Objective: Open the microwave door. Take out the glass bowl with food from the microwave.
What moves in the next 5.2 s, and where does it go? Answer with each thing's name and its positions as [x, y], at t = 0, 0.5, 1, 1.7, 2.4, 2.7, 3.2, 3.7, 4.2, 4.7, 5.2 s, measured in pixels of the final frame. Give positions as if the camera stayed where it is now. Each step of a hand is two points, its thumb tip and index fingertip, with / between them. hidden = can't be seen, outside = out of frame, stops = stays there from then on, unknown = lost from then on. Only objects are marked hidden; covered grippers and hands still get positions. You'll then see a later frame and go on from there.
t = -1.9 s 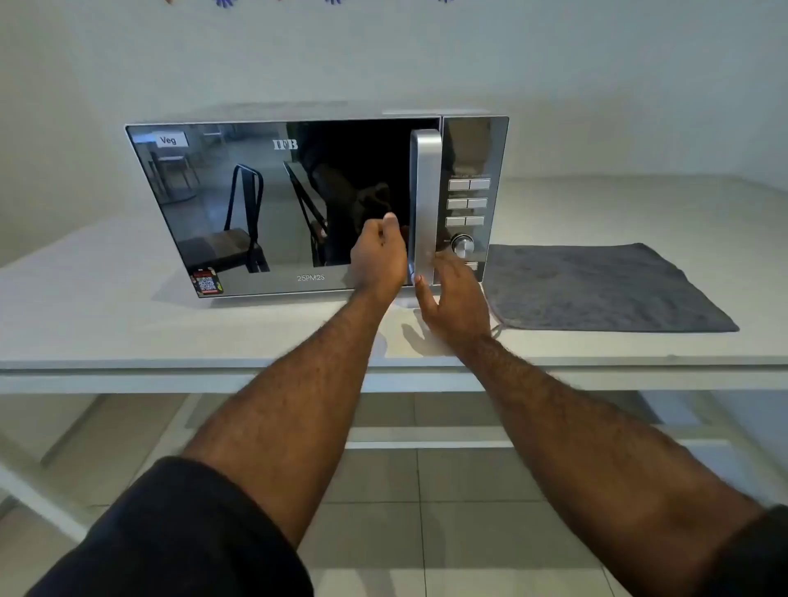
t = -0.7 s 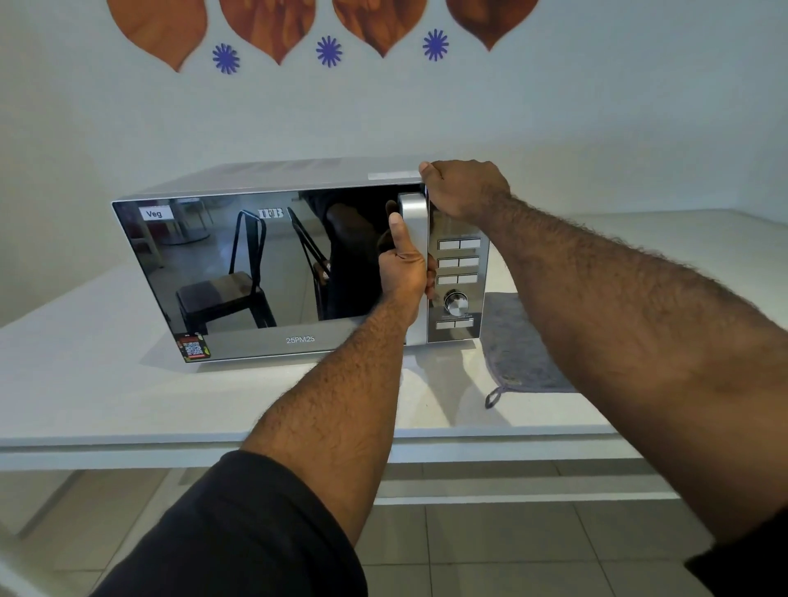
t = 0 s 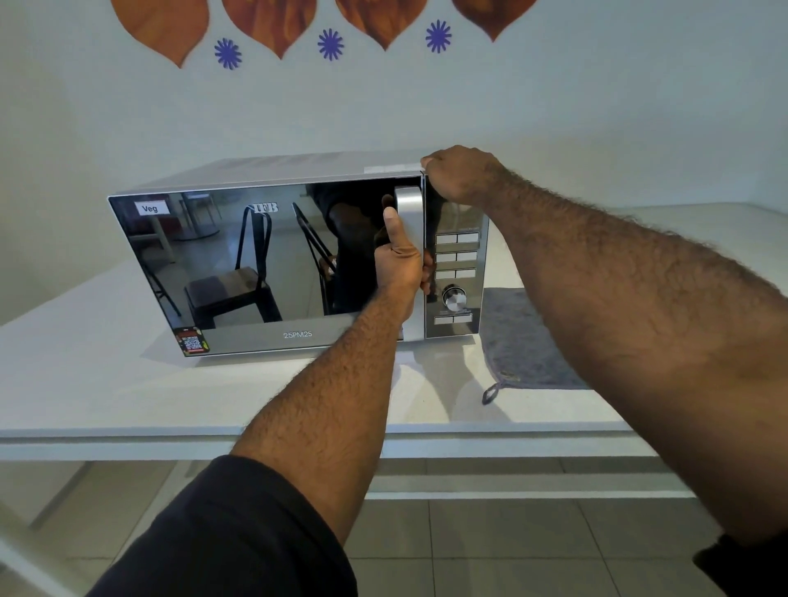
mirrored microwave door: [280, 268] [281, 267] [271, 288] [268, 316] [196, 366] [107, 400] [100, 401] [98, 332] stops
left hand: [391, 210]/[426, 259] [391, 211]/[425, 263] [381, 221]/[408, 275] [282, 193]/[258, 191] [201, 221]/[157, 208] [73, 251]/[88, 236] [152, 245]/[89, 220] [130, 234]/[59, 207] [218, 257]/[200, 236] [245, 240]/[259, 250] [268, 232]/[293, 249]
right hand: [441, 163]/[438, 173] [439, 164]/[434, 170] [436, 168]/[437, 177] [436, 168]/[435, 178] [421, 170]/[440, 186] [426, 167]/[435, 190] [416, 168]/[433, 180] [361, 203]/[376, 176] [324, 250]/[330, 240] [354, 227]/[351, 237] [343, 228]/[327, 239]

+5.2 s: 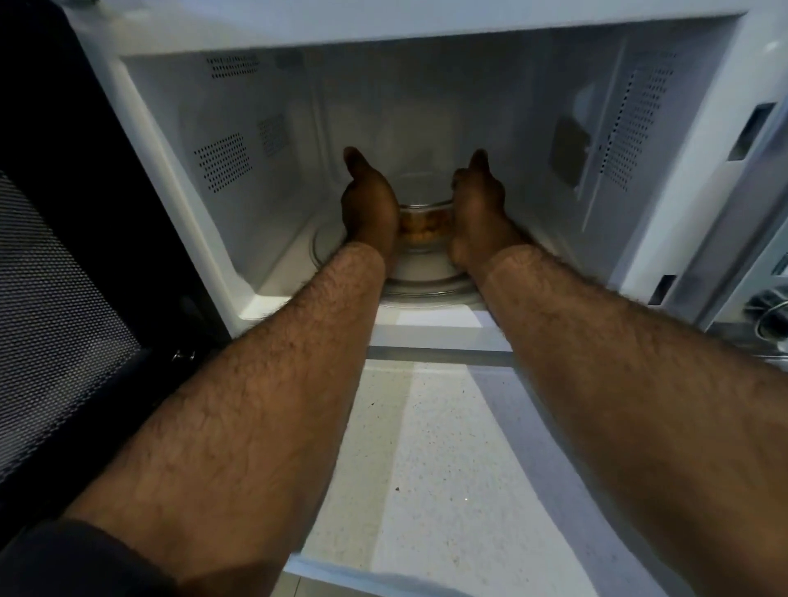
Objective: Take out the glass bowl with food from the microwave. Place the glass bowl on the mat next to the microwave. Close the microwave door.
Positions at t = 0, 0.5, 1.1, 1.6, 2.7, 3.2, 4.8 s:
mirrored microwave door: [55, 295] [55, 295] [55, 295] [55, 295] hidden hidden outside
glass bowl with orange food: [424, 215] [424, 208] [464, 266] outside outside outside hidden
left hand: [347, 150]/[380, 184] [338, 131]/[391, 159] [306, 190]/[397, 196] [528, 334]/[636, 302] outside outside outside
right hand: [472, 151]/[442, 170] [484, 140]/[436, 156] [586, 175]/[497, 191] outside outside outside outside

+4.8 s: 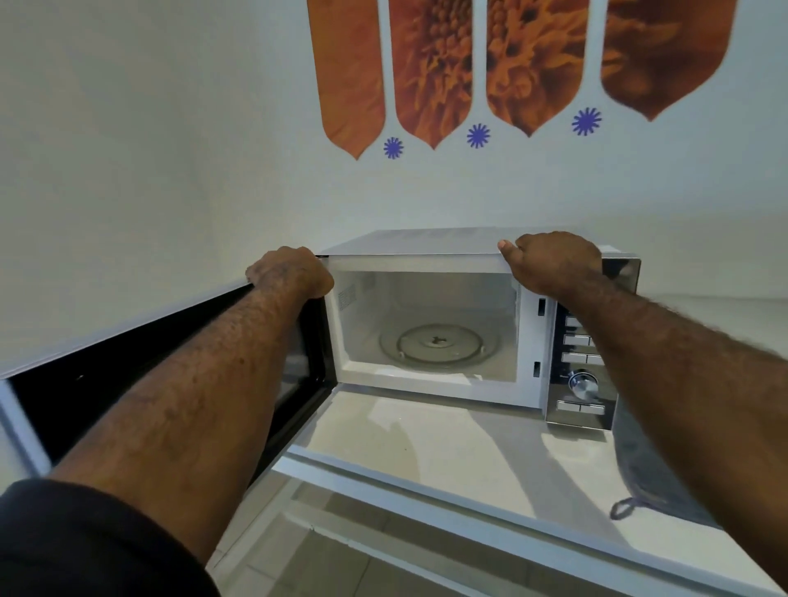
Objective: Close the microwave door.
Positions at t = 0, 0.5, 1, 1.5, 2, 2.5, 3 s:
mirrored microwave door: [142, 369] [273, 378] [394, 386] [419, 342] [417, 329] [413, 327] [411, 324]
right hand: [504, 241]/[526, 251] [502, 239]/[520, 248] [558, 180]/[530, 211] [541, 200]/[544, 248] [543, 267]/[552, 286] [540, 260]/[536, 292] [538, 258]/[545, 292]

